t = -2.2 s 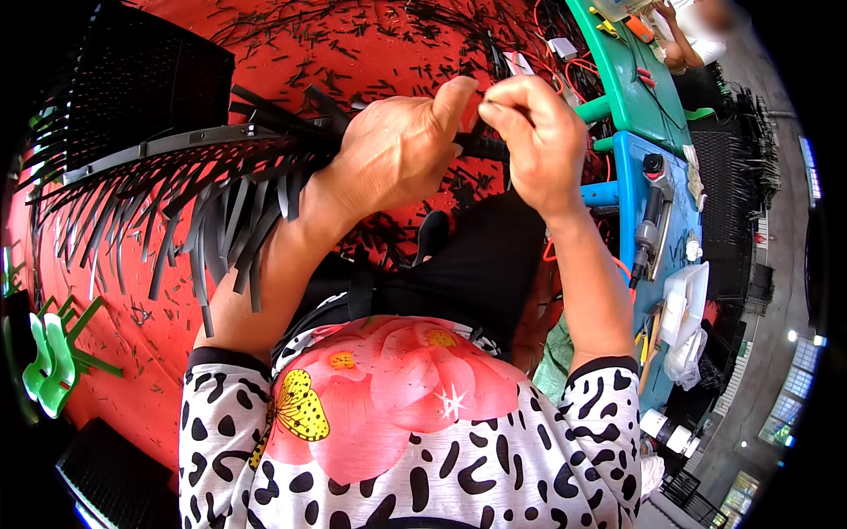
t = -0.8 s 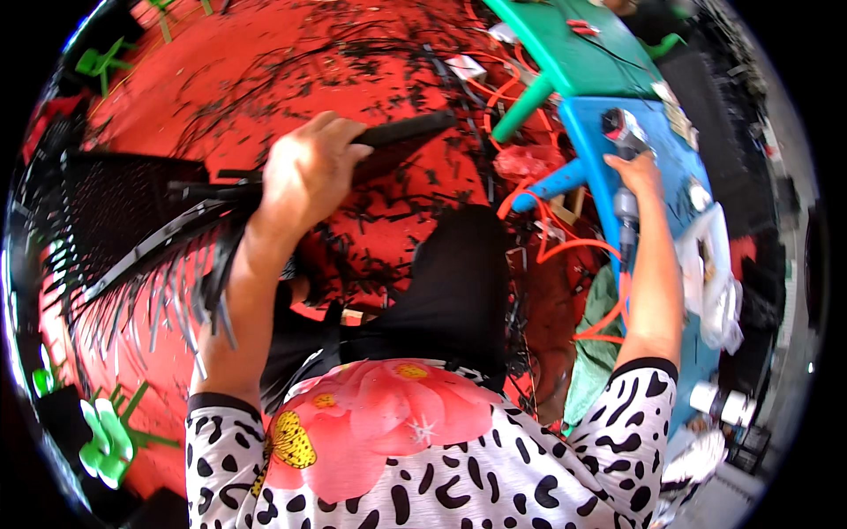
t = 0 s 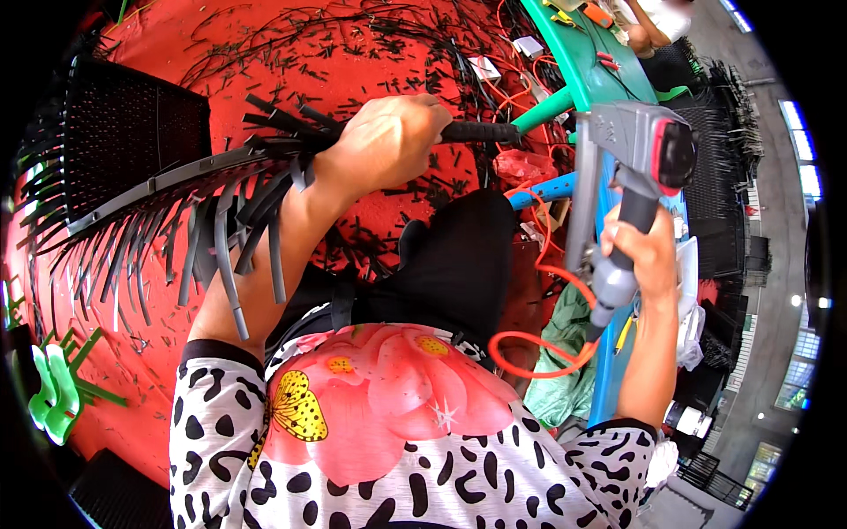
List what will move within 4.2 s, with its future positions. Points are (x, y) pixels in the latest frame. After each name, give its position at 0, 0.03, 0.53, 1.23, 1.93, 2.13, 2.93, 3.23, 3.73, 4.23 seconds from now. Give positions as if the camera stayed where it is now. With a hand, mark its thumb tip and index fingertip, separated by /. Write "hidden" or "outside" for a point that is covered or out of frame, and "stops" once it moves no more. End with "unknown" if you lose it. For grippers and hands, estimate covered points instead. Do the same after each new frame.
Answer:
grey pneumatic staple gun: (633, 198) (627, 204) (548, 205) (540, 211) (621, 198) (635, 184) stops
yellow-handled snips: (635, 325) (635, 325) (635, 325) (635, 325) (635, 325) (635, 325) (663, 295) (511, 144) (466, 127) (655, 293)
black woven rattan chair frame: (232, 159) (231, 157) (223, 158) (226, 157) (214, 154) (212, 119) (214, 115) (198, 143) stops
left hand: (427, 133)/(432, 124) (427, 133)/(432, 124) (426, 131)/(435, 128) (435, 133)/(435, 129) (384, 129)/(392, 109) (359, 105)/(374, 75) (397, 83)/(411, 34) (402, 102)/(418, 96) (408, 114)/(420, 108) (401, 117)/(434, 64)
right hand: (609, 223)/(609, 201) (604, 232)/(602, 200) (538, 264)/(530, 236) (535, 263)/(524, 225) (604, 195)/(624, 188) (614, 174)/(636, 174) (647, 293)/(661, 279) (493, 161)/(521, 130) (455, 140)/(484, 117) (660, 276)/(668, 286)

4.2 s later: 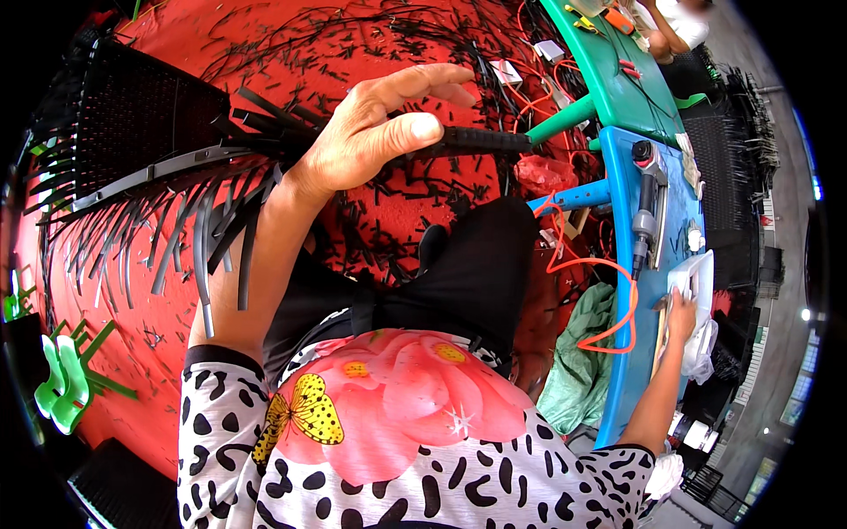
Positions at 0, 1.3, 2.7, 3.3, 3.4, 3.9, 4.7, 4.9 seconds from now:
yellow-handled snips: (670, 304) (647, 349) stops
black woven rattan chair frame: (225, 152) (223, 182) (238, 155) (240, 156) (240, 156) (238, 161) (224, 173) (224, 178)
left hand: (436, 130)/(465, 73) (439, 175)/(435, 168) (411, 157)/(445, 135) (412, 150)/(449, 131) (413, 151)/(449, 133) (412, 156)/(446, 141) (418, 168)/(443, 151) (420, 176)/(435, 154)
right hand: (675, 287)/(683, 298) (489, 142)/(472, 177) (420, 99)/(429, 99) (448, 106)/(429, 98) (444, 115)/(425, 108) (445, 147)/(430, 147) (450, 182)/(460, 175) (456, 154)/(471, 152)

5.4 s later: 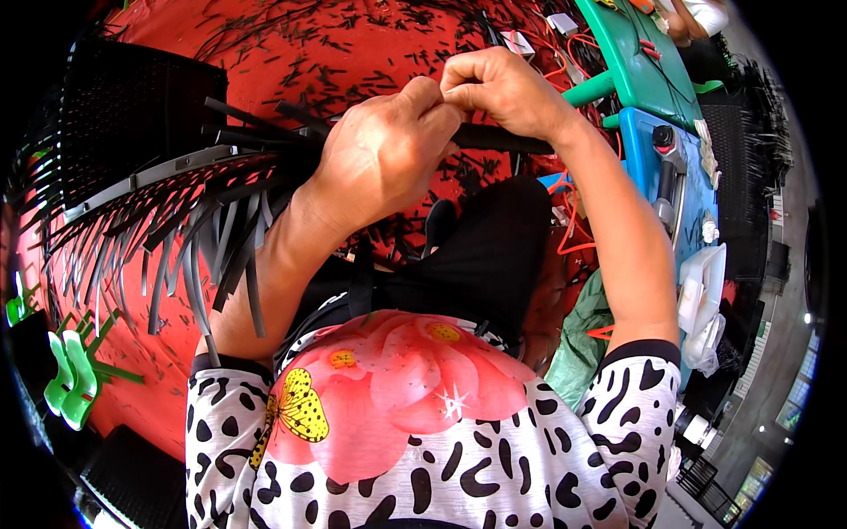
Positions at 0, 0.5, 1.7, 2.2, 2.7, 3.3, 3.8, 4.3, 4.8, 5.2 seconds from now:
grey pneumatic staple gun: (668, 183) (679, 182) (605, 284) (580, 260) (573, 255) (686, 239) (672, 194) stops
yellow-handled snips: (662, 340) (662, 340) (662, 340) (662, 340) (662, 340) (662, 340) (662, 340) (663, 341) (675, 270) (539, 167)
black woven rattan chair frame: (218, 153) (244, 132) (187, 161) (192, 147) (192, 155) (193, 175) (233, 140) (234, 118) (206, 148) (202, 167)
left hand: (439, 147)/(447, 120) (430, 125)/(445, 102) (440, 133)/(446, 117) (446, 124)/(447, 113) (441, 126)/(457, 108) (436, 142)/(454, 97) (388, 130)/(412, 75) (374, 87)/(399, 36) (416, 104)/(454, 42) (422, 128)/(468, 69)
right hand: (442, 99)/(451, 106) (655, 137)/(671, 143) (574, 351)/(568, 266) (556, 323)/(547, 241) (548, 309)/(539, 247) (669, 244)/(669, 233) (655, 184)/(676, 181) (646, 326)/(661, 345) (652, 274)/(679, 250) (531, 184)/(547, 136)

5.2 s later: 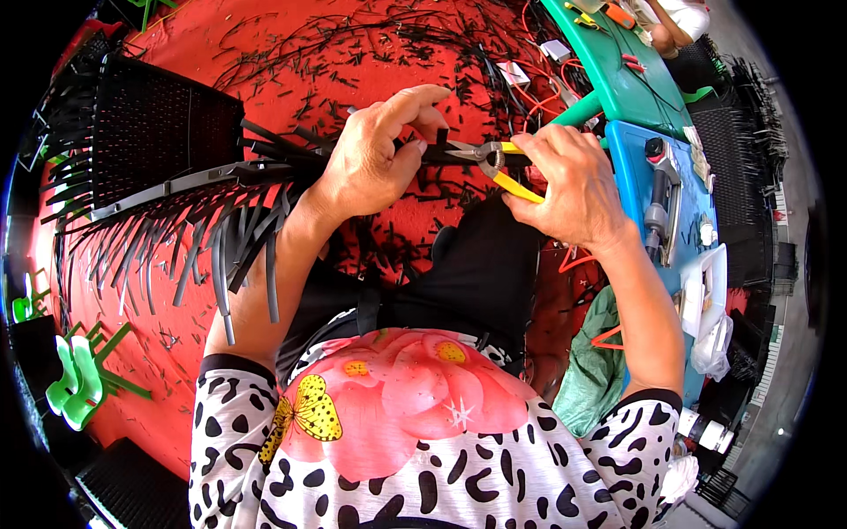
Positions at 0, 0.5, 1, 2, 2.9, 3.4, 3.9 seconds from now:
yellow-handled snips: (500, 161) (575, 160) (668, 335) stops
black woven rattan chair frame: (232, 169) (226, 169) (226, 169) (219, 186) (238, 174) (244, 162) (230, 159)
left hand: (411, 146)/(445, 93) (402, 133)/(433, 82) (419, 101)/(432, 64) (427, 175)/(429, 164) (430, 170)/(426, 153) (423, 158)/(437, 132) (410, 146)/(434, 127)
right hand: (512, 191)/(521, 146) (573, 175)/(586, 146) (662, 253)/(676, 245) (465, 148)/(467, 165) (426, 85)/(440, 101) (419, 101)/(432, 105) (444, 110)/(427, 104)

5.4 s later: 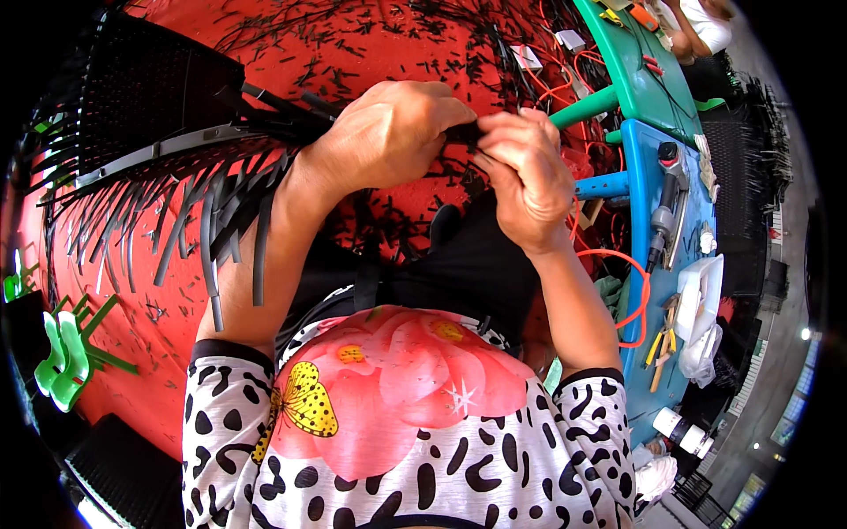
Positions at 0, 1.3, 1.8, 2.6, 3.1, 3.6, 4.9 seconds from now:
grey pneumatic staple gun: (668, 198) (668, 198) (663, 202) (635, 239) (623, 230) (618, 226) (668, 207)
black woven rattan chair frame: (232, 132) (253, 127) (279, 103) (281, 137) (285, 142) (292, 134) (276, 80)
left hand: (433, 136)/(463, 115) (439, 128)/(456, 101) (483, 102)/(489, 80) (493, 128)/(502, 120) (493, 130)/(504, 126) (509, 129)/(510, 121) (422, 61)/(425, 46)
right hand: (473, 154)/(485, 150) (516, 68)/(528, 76) (647, 187)/(659, 200) (616, 294)/(612, 279) (603, 285)/(599, 275) (597, 273)/(583, 236) (659, 356)/(666, 351)

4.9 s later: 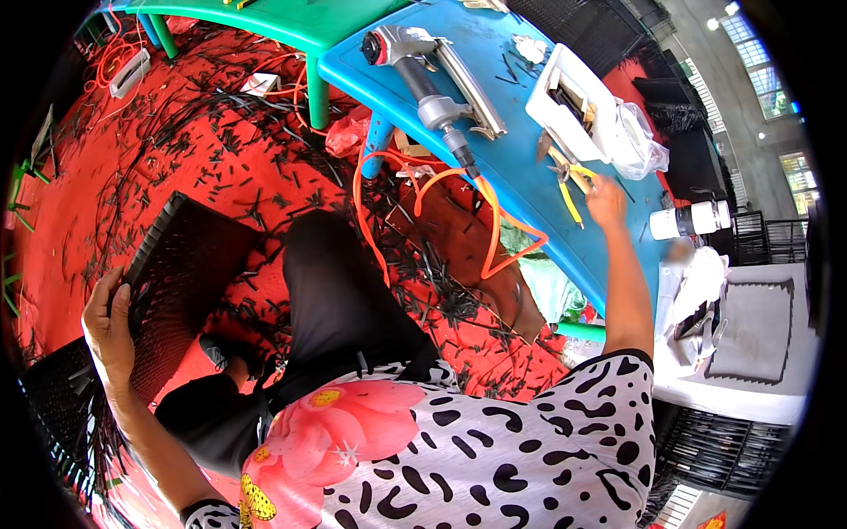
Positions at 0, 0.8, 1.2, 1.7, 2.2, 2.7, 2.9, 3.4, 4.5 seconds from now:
yellow-handled snips: (569, 183) (569, 183) (569, 183) (569, 183) (569, 183) (569, 183) (560, 184) (546, 187) (602, 209)
wooden-handled hammer: (572, 169) (578, 159) (587, 127) (251, 226) (196, 249) (366, 100) (503, 91) (512, 139) (512, 139)
black woven rattan chair frame: (103, 370) (111, 385) (121, 409) (102, 405) (100, 403) (102, 392) (102, 392) (102, 392) (98, 413)
left hand: (122, 286)/(118, 267) (135, 285)/(129, 267) (144, 289)/(126, 254) (123, 292)/(103, 233) (121, 288)/(102, 231) (119, 297)/(94, 241) (121, 299)/(99, 238) (115, 303)/(99, 252) (135, 301)/(116, 254)
right hand: (591, 191)/(593, 179) (606, 194)/(610, 184) (591, 168)/(589, 154) (339, 278)/(309, 231) (296, 303)/(244, 278) (419, 181)/(419, 134) (507, 149)/(516, 127) (562, 177)/(551, 162) (607, 227)/(601, 200)

